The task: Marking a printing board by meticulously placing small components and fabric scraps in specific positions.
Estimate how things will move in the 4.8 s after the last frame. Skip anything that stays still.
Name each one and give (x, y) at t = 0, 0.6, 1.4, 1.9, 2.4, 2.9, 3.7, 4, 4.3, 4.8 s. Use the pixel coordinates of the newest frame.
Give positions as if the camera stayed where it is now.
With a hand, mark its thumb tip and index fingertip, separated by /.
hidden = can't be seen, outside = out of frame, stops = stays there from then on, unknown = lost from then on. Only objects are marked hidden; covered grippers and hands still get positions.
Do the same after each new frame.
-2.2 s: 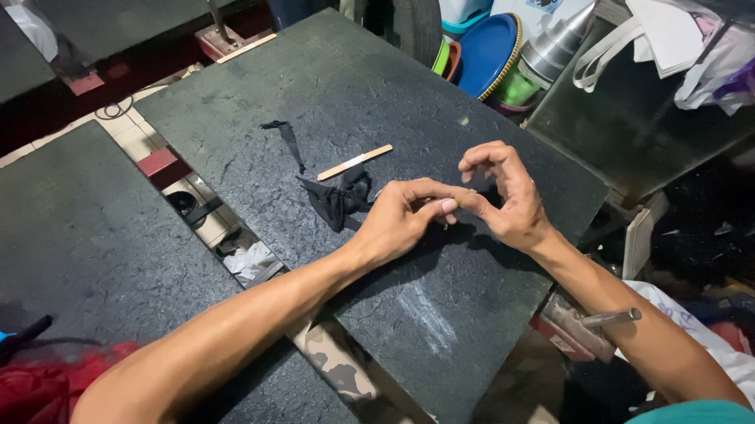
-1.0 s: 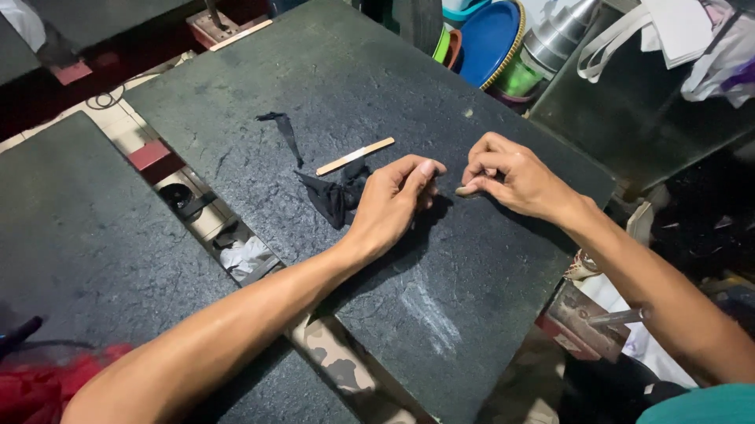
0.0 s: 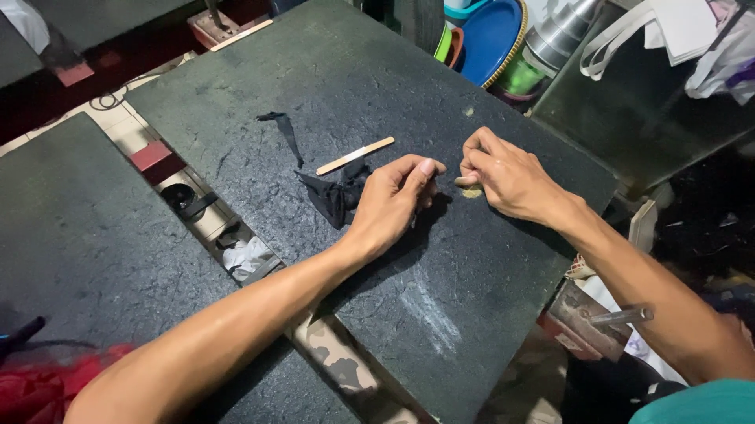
left hand: (428, 161)/(443, 172) (425, 160)/(442, 170) (426, 160)/(442, 171) (435, 169)/(447, 176) (447, 204)/(459, 187) (458, 238)/(472, 230) (478, 266)/(479, 262) (480, 269)/(481, 262) (479, 267)/(485, 260) (477, 266)/(486, 259)
right hand: (472, 171)/(478, 179) (463, 193)/(459, 178) (463, 173)/(475, 176) (470, 170)/(475, 176) (463, 186)/(458, 164) (462, 173)/(472, 177) (465, 168)/(473, 175) (467, 166)/(473, 174) (464, 168)/(469, 172) (466, 182)/(467, 174)

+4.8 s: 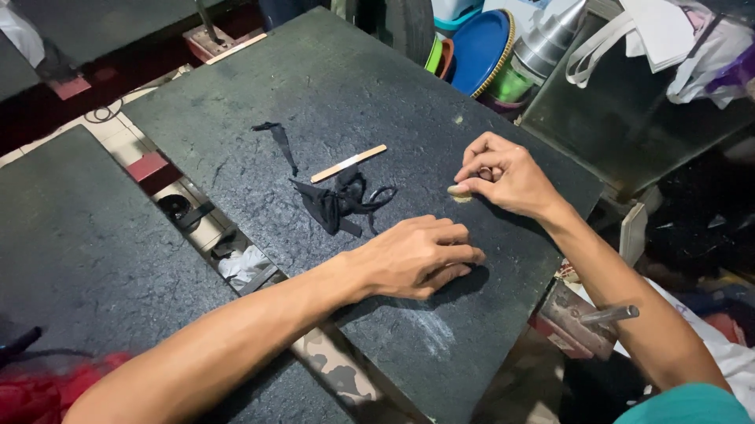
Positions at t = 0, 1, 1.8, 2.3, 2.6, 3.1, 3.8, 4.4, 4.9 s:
small dark lump: hidden hidden (470, 210) (454, 206) (452, 205) (451, 205) (442, 197) (433, 189) (437, 187)
left hand: (468, 269)/(476, 261) (469, 264)/(483, 259) (459, 212)/(466, 196) (452, 208)/(456, 193) (454, 210)/(454, 197) (460, 215)/(455, 198) (448, 192)/(451, 196) (432, 185)/(443, 173) (433, 175)/(449, 180)
right hand: (456, 188)/(457, 180) (474, 150)/(482, 164) (491, 225)/(452, 135) (461, 215)/(451, 144) (452, 213)/(452, 146) (451, 213)/(476, 138) (448, 213)/(480, 172) (462, 188)/(461, 184) (464, 198)/(461, 164)

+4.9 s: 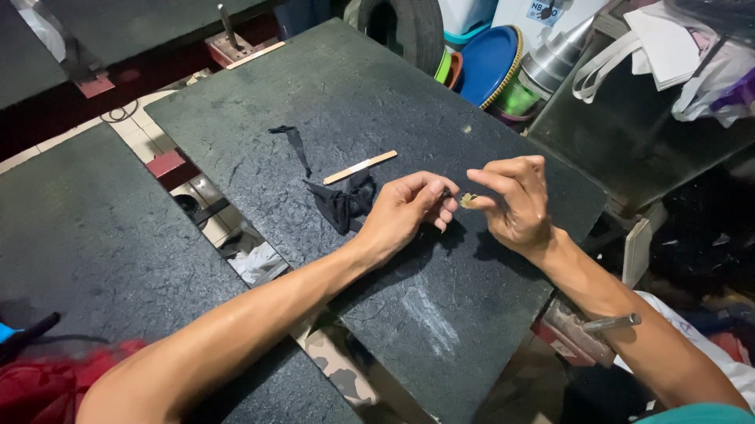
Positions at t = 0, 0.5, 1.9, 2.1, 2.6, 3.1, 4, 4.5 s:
small dark lump: (446, 192) (457, 203) hidden hidden hidden hidden hidden hidden
left hand: (442, 180)/(458, 186) (455, 195)/(461, 184) (430, 178)/(448, 188) (428, 165)/(439, 193) (451, 200)/(450, 185) (426, 181)/(441, 168) (428, 177)/(438, 174) (427, 175)/(440, 178)
right hand: (473, 202)/(470, 169) (461, 208)/(479, 176) (498, 154)/(496, 169) (468, 183)/(477, 182) (475, 192)/(471, 188) (476, 193)/(480, 191) (470, 186)/(470, 188) (486, 171)/(475, 178)

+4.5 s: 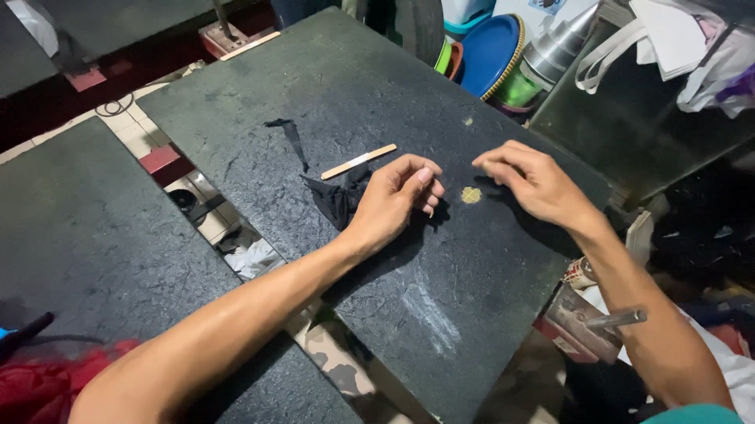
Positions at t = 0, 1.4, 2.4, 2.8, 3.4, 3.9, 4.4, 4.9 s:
right hand: (488, 164)/(478, 172) (494, 193)/(488, 183) (464, 177)/(468, 181) (464, 179)/(472, 182) (461, 194)/(455, 177) (457, 179)/(468, 184) (460, 177)/(473, 185) (460, 172)/(471, 182)

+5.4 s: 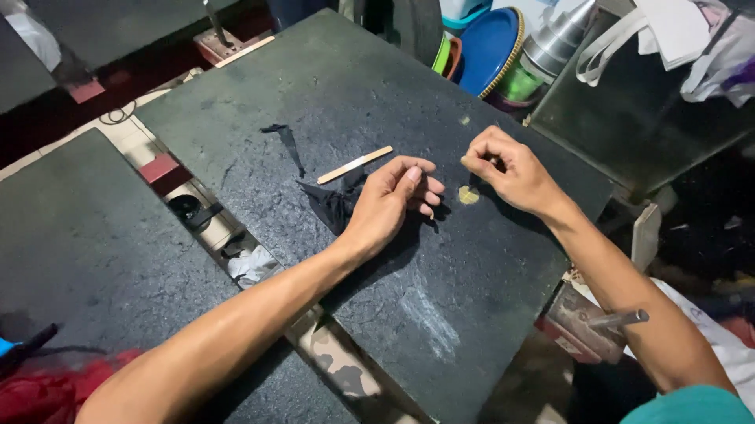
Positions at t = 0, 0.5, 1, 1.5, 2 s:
left hand: (416, 168)/(434, 168) (441, 180)/(447, 182) (435, 178)/(450, 172) (432, 174)/(442, 169) (429, 174)/(446, 168)
right hand: (468, 159)/(473, 172) (491, 172)/(474, 135) (458, 169)/(459, 184) (466, 167)/(462, 179) (466, 164)/(446, 175)

